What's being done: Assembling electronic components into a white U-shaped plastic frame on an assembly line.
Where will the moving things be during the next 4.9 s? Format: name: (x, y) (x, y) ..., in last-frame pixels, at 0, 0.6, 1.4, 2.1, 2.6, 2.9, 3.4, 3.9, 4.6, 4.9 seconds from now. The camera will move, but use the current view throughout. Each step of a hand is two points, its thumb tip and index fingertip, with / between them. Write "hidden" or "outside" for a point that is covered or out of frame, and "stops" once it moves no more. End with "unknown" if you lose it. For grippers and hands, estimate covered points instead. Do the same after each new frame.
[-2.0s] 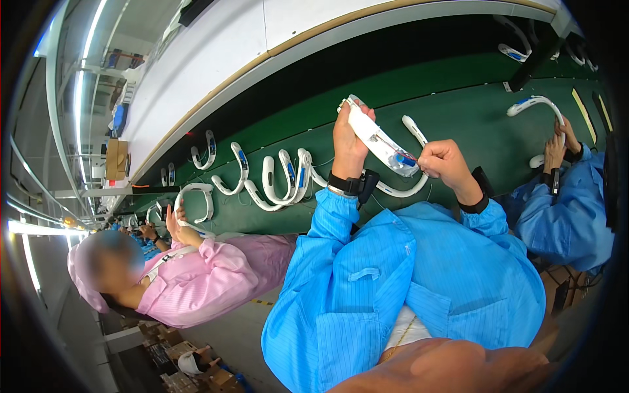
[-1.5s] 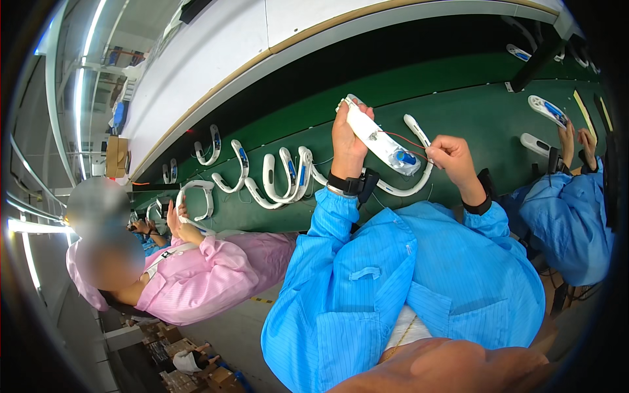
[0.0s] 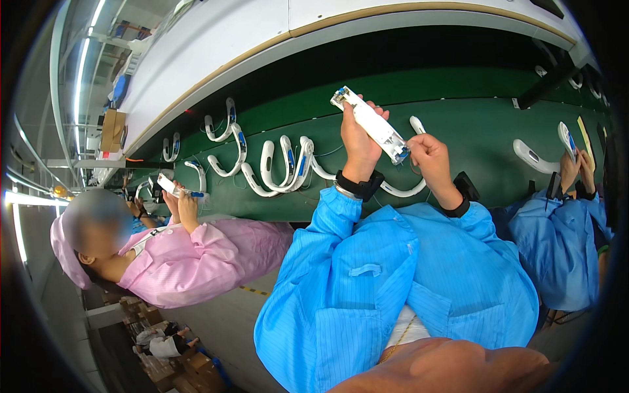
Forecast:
white U-shaped plastic frame: (374, 124) (373, 123) (399, 126) (396, 156) (364, 145) (358, 121) (320, 101) (304, 110) (420, 125) (462, 124)
left hand: (343, 104)/(361, 97) (345, 115)/(363, 103) (390, 130)/(410, 128) (395, 137)/(407, 144) (351, 106)/(361, 106) (310, 80)/(327, 83) (259, 88)/(274, 83) (241, 114)/(251, 104) (419, 95)/(424, 92) (479, 139)/(473, 119)
right hand: (410, 143)/(408, 147) (410, 145)/(408, 143) (400, 127)/(406, 123) (418, 82)/(417, 69) (410, 137)/(383, 141) (406, 148)/(369, 150) (413, 150)/(407, 153) (487, 140)/(477, 137) (487, 150)/(483, 156) (483, 157)/(482, 167)

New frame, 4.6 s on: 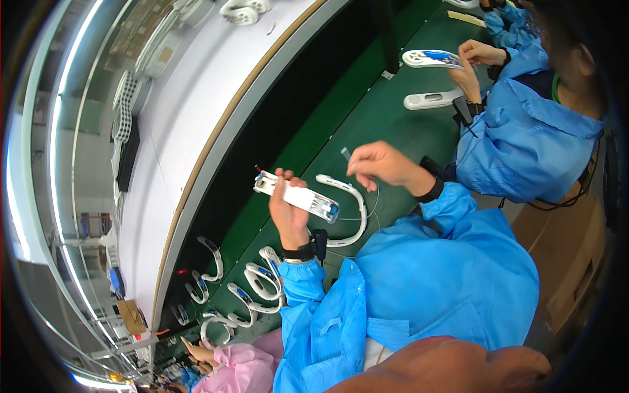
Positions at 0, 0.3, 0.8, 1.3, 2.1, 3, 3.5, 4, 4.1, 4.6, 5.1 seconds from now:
white U-shaped plastic frame: (298, 196) (326, 167) (338, 146) (328, 150) (340, 145) (307, 164) (311, 181) (333, 176) (338, 176) (354, 167) (318, 125)
left hand: (278, 178)/(281, 171) (345, 166)/(333, 151) (346, 140)/(336, 134) (297, 133)/(306, 135) (313, 131)/(320, 133) (285, 167)/(306, 149) (290, 178)/(309, 165) (325, 172)/(342, 159) (328, 171)/(347, 158) (352, 154)/(363, 152) (350, 148)/(317, 120)
right hand: (355, 169)/(355, 178) (358, 176)/(366, 182) (388, 152)/(388, 157) (382, 163)/(385, 166) (365, 162)/(365, 160) (363, 170)/(360, 161) (347, 175)/(344, 161) (336, 176)/(326, 167) (339, 174)/(330, 166) (353, 125)/(351, 106) (399, 142)/(390, 108)

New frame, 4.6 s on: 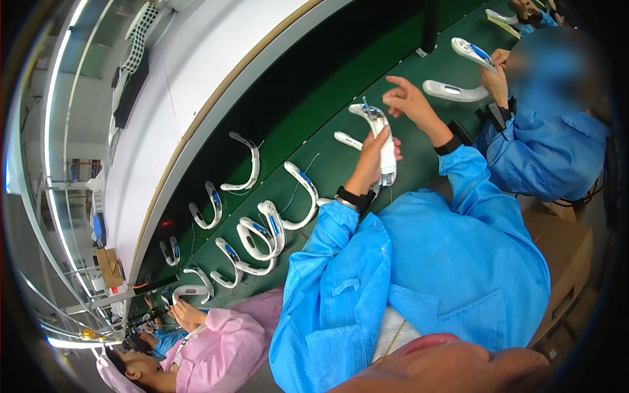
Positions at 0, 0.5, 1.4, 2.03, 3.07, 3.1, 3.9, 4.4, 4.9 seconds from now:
white U-shaped plastic frame: (384, 140) (355, 90) (335, 100) (364, 67) (364, 67) (364, 67) (364, 67) (364, 67) hidden
white U-shaped plastic frame: (349, 140) (349, 140) (349, 140) (349, 140) (378, 146) (378, 145) (374, 120) (414, 105) (396, 115)
left hand: (381, 126)/(390, 128) (380, 121)/(350, 86) (297, 123)/(282, 115) (281, 145)/(274, 138) (386, 169)/(378, 147) (386, 168)/(378, 147) (374, 155)/(370, 138) (314, 215)/(299, 209) (321, 200)/(309, 195)
right hand: (387, 99)/(387, 81) (426, 127)/(422, 94) (340, 88)/(339, 86) (360, 137)/(365, 135) (374, 133)/(379, 131) (373, 132)/(379, 130) (375, 134)/(365, 130) (424, 96)/(411, 93) (405, 110)/(392, 108)

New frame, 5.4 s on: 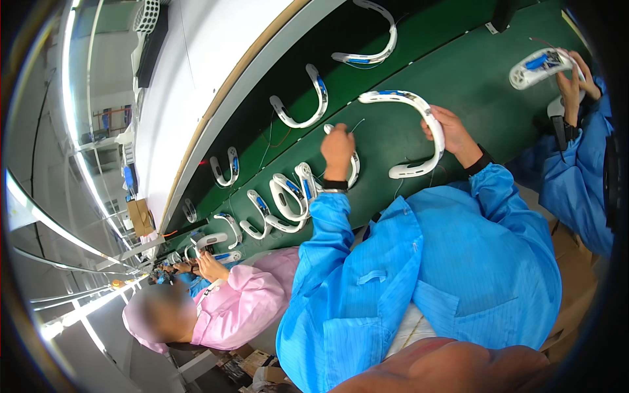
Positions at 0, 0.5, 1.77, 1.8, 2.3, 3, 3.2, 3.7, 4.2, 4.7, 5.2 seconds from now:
white U-shaped plastic frame: (436, 133) (444, 132) (442, 123) (441, 123) (449, 127) (424, 122) (396, 113) (362, 124) (341, 129) (353, 129) (379, 139)
blue battery with red wire: hidden hidden hidden hidden hidden hidden hidden (412, 138) (391, 133) (421, 93) (411, 131)
left hand: (351, 135)/(344, 129) (324, 118)/(318, 112) (326, 204)/(319, 204) (327, 204)/(319, 204) (334, 186)/(329, 187) (380, 149)/(371, 131) (409, 129)/(397, 105) (368, 120)/(357, 97) (332, 107)/(333, 96) (339, 100)/(338, 92) (337, 97)/(341, 97)
right hand: (434, 109)/(423, 110) (446, 108)/(432, 109) (443, 105)/(429, 103) (443, 105)/(429, 104) (448, 106)/(434, 105) (407, 106)/(395, 101) (394, 105)/(382, 88) (412, 98)/(395, 97) (411, 126)/(413, 131) (441, 89)/(443, 101) (421, 92)/(408, 95)

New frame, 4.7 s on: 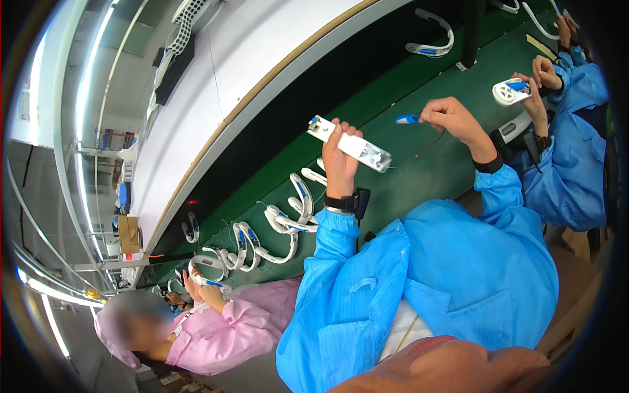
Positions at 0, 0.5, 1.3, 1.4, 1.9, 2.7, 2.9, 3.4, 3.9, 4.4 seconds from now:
white U-shaped plastic frame: (349, 144) (372, 160) (382, 164) (384, 163) (384, 157) (387, 153) (393, 154) (399, 152) (405, 159) (406, 154)
blue battery with red wire: (408, 120) (399, 153) (406, 156) (407, 156) (402, 168) (401, 164) (404, 163) (414, 166) (417, 166) (420, 163)
left hand: (338, 127)/(337, 121) (336, 128)/(339, 129) (341, 135)/(345, 136) (343, 134)/(346, 135) (351, 131)/(353, 131) (355, 131)/(364, 131) (366, 132)/(385, 134) (394, 139)/(406, 139) (400, 143)/(410, 142) (405, 142)/(413, 139)
right hand: (425, 115)/(427, 126) (408, 118)/(397, 122) (408, 139)/(397, 124) (411, 140)/(400, 126) (401, 167)/(397, 158) (403, 168)/(401, 152) (408, 168)/(407, 154) (414, 162)/(415, 150) (418, 162)/(419, 151) (419, 161)/(421, 149)

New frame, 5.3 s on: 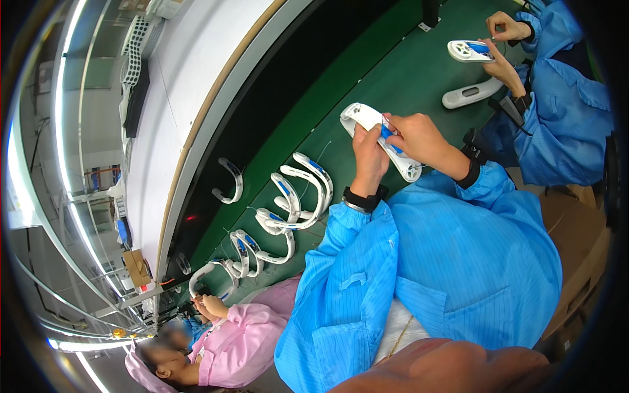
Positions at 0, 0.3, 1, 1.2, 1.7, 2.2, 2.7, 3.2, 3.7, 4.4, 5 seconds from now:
white U-shaped plastic frame: (371, 123) (369, 122) (365, 121) (364, 119) (360, 113) (358, 117) (352, 119) (349, 129) (352, 124) (348, 121) (354, 113)
blue battery with red wire: (390, 139) (390, 141) (386, 135) (386, 134) (384, 132) (383, 133) (372, 143) (372, 154) (379, 154) (382, 153) (378, 148)
left hand: (379, 127)/(377, 114) (380, 128)/(379, 114) (378, 125)/(369, 108) (382, 121)/(371, 109) (379, 120)/(367, 104) (375, 120)/(365, 108) (370, 126)/(362, 115) (370, 139)/(359, 126) (370, 137)/(362, 121) (378, 139)/(367, 125) (390, 143)/(378, 127)
right hand: (390, 140)/(394, 129) (391, 143)/(395, 133) (398, 143)/(390, 115) (396, 143)/(390, 101) (393, 139)/(382, 99) (388, 141)/(376, 112) (434, 81)/(414, 80) (425, 41)/(413, 46) (381, 118)/(386, 129) (380, 126)/(383, 135) (377, 125)/(383, 121)

